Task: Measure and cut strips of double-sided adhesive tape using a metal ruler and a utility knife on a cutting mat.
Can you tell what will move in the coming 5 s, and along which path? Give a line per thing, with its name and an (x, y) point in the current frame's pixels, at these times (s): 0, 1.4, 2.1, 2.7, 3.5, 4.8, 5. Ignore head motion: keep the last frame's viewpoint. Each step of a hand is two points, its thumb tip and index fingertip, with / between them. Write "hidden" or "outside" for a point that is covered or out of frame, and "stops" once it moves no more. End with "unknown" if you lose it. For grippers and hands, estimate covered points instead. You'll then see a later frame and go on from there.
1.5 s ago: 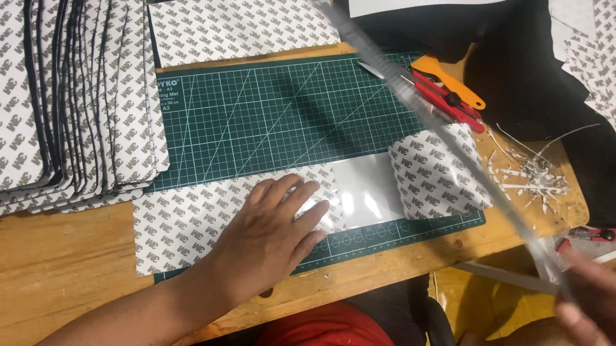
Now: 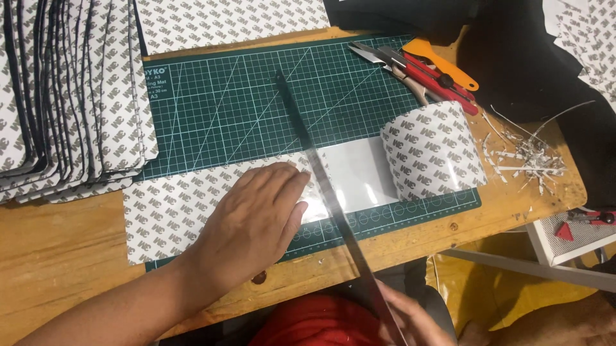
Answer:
left hand: (307, 206)/(308, 175) (310, 215)/(306, 186) (309, 212)/(306, 183) (309, 213)/(308, 175) (313, 203)/(307, 179) (330, 214)/(318, 165) (331, 212)/(320, 165)

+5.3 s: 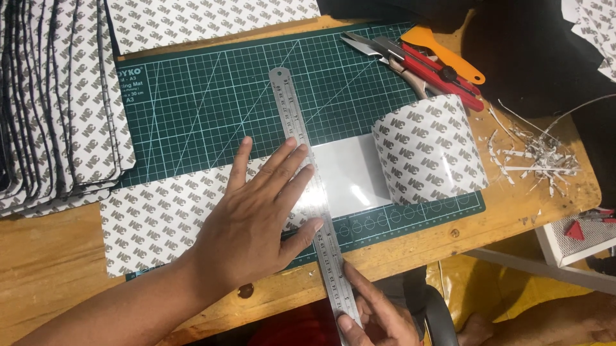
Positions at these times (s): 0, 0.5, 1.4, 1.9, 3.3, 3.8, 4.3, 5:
left hand: (323, 222)/(313, 168) (324, 223)/(314, 167) (321, 226)/(313, 170) (293, 206)/(295, 174) (295, 209)/(303, 171) (294, 207)/(304, 170) stops

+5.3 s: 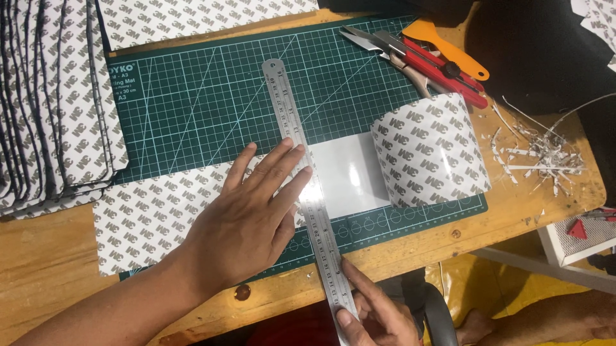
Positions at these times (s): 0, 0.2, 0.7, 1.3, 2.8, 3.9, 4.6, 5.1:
red utility knife: (439, 69) (439, 69) (439, 69) (439, 69) (439, 69) (439, 69) (437, 68) (441, 56)
left hand: (294, 212)/(307, 174) (293, 212)/(309, 173) (294, 212)/(310, 172) (302, 215)/(312, 172) (325, 236)/(312, 168) (326, 242)/(311, 167) stops
right hand: (341, 311)/(350, 261) (343, 311)/(350, 260) (342, 310)/(350, 259) (342, 309)/(349, 258) (340, 311)/(350, 259) (348, 314)/(353, 258) (468, 101)/(466, 70) (469, 87)/(471, 56)

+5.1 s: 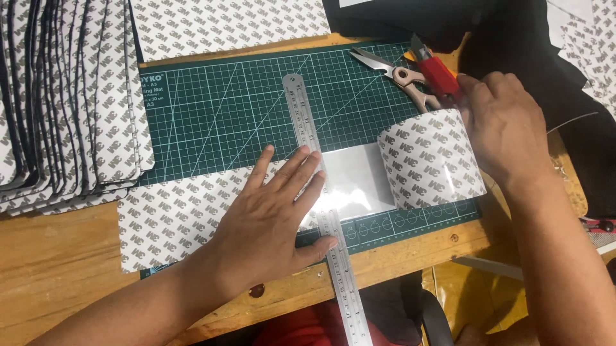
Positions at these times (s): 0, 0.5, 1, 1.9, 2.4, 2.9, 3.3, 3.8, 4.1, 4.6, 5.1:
red utility knife: (439, 77) (501, 55) (584, 135) (344, 193) (339, 191) (338, 192) (338, 190) (340, 193) (341, 197) (346, 217) (351, 232)
right hand: (463, 105)/(463, 78) (514, 74)/(491, 68) (564, 200)/(551, 206) (350, 237)/(352, 186) (347, 235)/(348, 185) (341, 238)/(346, 186) (339, 238)/(345, 185) (341, 245)/(347, 191) (341, 250)/(347, 196) (346, 273)/(351, 219) (352, 293)/(356, 237)

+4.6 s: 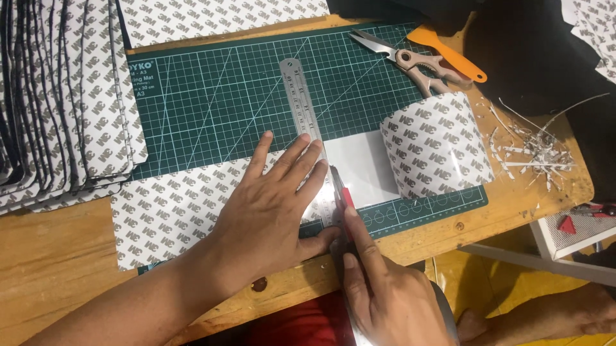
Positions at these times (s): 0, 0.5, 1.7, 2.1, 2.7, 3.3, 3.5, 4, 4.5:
metal ruler: (328, 209) (328, 207) (333, 220) (333, 218) (330, 211) (324, 210) (324, 210) (324, 210) (314, 205)
red utility knife: (348, 209) (354, 223) (563, 205) (497, 124) (473, 114) stops
strip of 3M-printed tape: (218, 209) (218, 209) (218, 209) (218, 209) (218, 209) (222, 203) (221, 205) (201, 233) (147, 200)
left hand: (343, 236)/(326, 165) (345, 235)/(325, 165) (344, 234)/(328, 155) (342, 235)/(326, 164) (325, 217)/(307, 155) (285, 225)/(269, 140) (279, 228)/(262, 169) (253, 190)/(249, 167) (203, 155)/(198, 143)
right hand: (349, 265)/(353, 210) (356, 285)/(359, 229) (540, 233)/(543, 232) (498, 148)/(505, 116) (540, 112)/(540, 84) (349, 212)/(345, 178) (256, 209)/(244, 168) (247, 187)/(237, 149) (257, 168)/(266, 99)

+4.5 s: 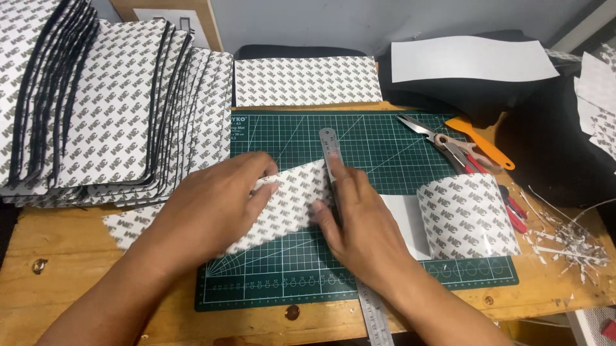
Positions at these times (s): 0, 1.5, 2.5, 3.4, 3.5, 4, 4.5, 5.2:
strip of 3M-printed tape: (231, 215) (315, 106) (306, 80) (304, 83) (305, 84) (304, 83) (305, 83) (301, 88)
left hand: (276, 190)/(272, 181) (206, 109)/(190, 88) (284, 178)/(269, 174) (289, 188)/(277, 178) (290, 189)/(277, 180) (289, 190)/(277, 179) (291, 192)/(277, 180) (291, 195)/(277, 185)
right hand: (315, 208)/(330, 157) (345, 130)/(355, 130) (325, 96)/(328, 93) (320, 100)/(344, 95) (318, 104)/(346, 94) (305, 106)/(338, 90) (304, 111)/(333, 93) (369, 266)/(364, 249)

